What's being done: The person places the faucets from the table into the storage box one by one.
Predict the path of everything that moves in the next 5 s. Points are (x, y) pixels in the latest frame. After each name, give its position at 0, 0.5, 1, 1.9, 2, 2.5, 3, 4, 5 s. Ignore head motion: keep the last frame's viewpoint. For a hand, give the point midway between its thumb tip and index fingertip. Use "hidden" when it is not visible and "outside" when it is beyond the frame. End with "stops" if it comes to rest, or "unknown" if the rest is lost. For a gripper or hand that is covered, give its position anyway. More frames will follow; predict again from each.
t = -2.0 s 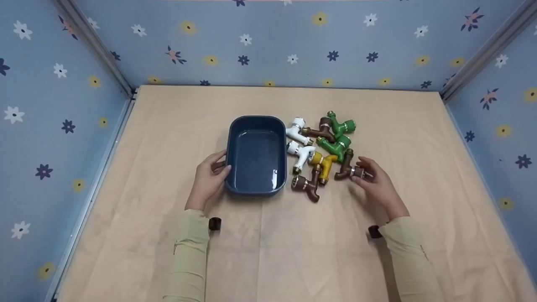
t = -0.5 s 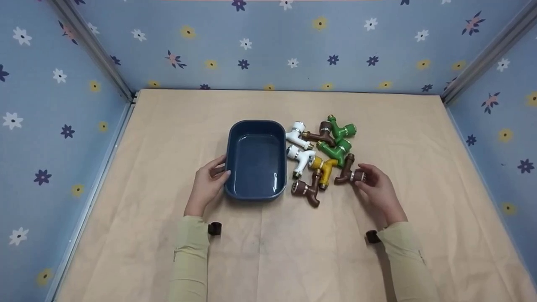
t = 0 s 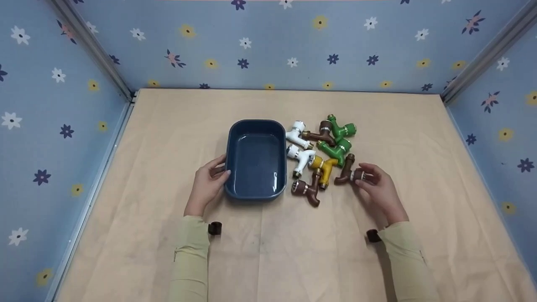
brown faucet: (347, 174) (347, 175) (350, 178) (352, 178) (352, 178) (351, 175) (347, 174) (334, 168) (316, 165)
right hand: (351, 169) (352, 169) (355, 173) (358, 173) (358, 173) (357, 172) (353, 170) (340, 163) (323, 160)

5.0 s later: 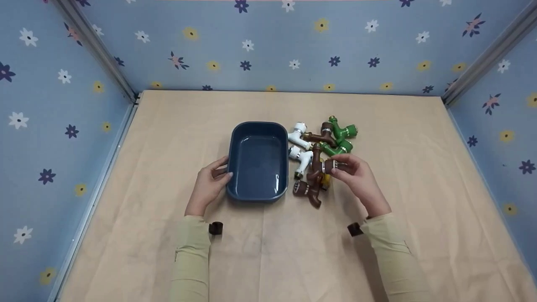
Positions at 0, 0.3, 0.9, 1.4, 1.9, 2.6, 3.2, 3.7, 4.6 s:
brown faucet: (318, 165) (314, 165) (305, 166) (297, 167) (287, 165) (271, 171) (260, 175) (255, 179) (255, 183)
right hand: (325, 161) (320, 160) (311, 160) (304, 160) (292, 157) (276, 164) (264, 168) (258, 172) (253, 175)

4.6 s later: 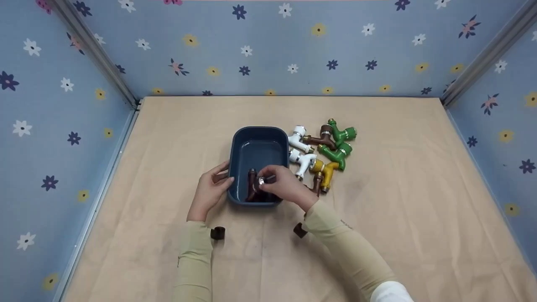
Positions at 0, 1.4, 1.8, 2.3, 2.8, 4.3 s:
right hand: (253, 178) (258, 164) (259, 165) (263, 165) (272, 164) (301, 159)

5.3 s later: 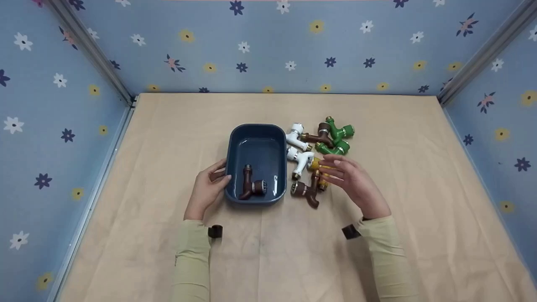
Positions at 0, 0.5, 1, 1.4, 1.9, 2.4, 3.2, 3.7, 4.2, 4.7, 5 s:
right hand: (322, 156) (331, 158) (341, 159) (348, 160) (354, 158) (356, 157) (356, 152) (357, 147) (354, 142) (351, 140) (349, 140)

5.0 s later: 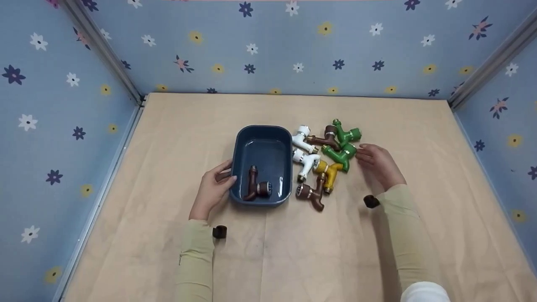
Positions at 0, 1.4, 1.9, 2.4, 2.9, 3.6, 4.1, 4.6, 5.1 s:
green faucet: (341, 155) (342, 155) (343, 156) (343, 156) (343, 156) (345, 158) (348, 160) (351, 166) (352, 171)
right hand: (355, 143) (351, 139) (353, 139) (350, 139) (349, 140) (349, 140) (354, 144) (357, 150) (358, 156)

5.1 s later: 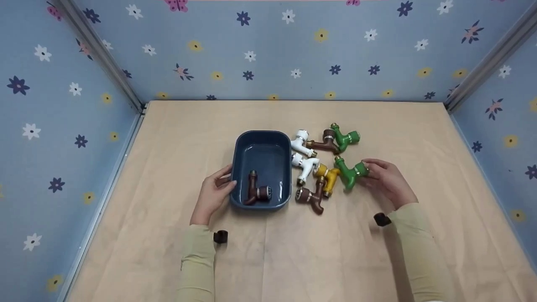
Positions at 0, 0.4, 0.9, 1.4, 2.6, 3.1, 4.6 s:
green faucet: (351, 174) (347, 178) (342, 178) (337, 176) (315, 167) (305, 163) (275, 155)
right hand: (357, 159) (354, 164) (351, 167) (345, 164) (323, 154) (314, 152) (283, 145)

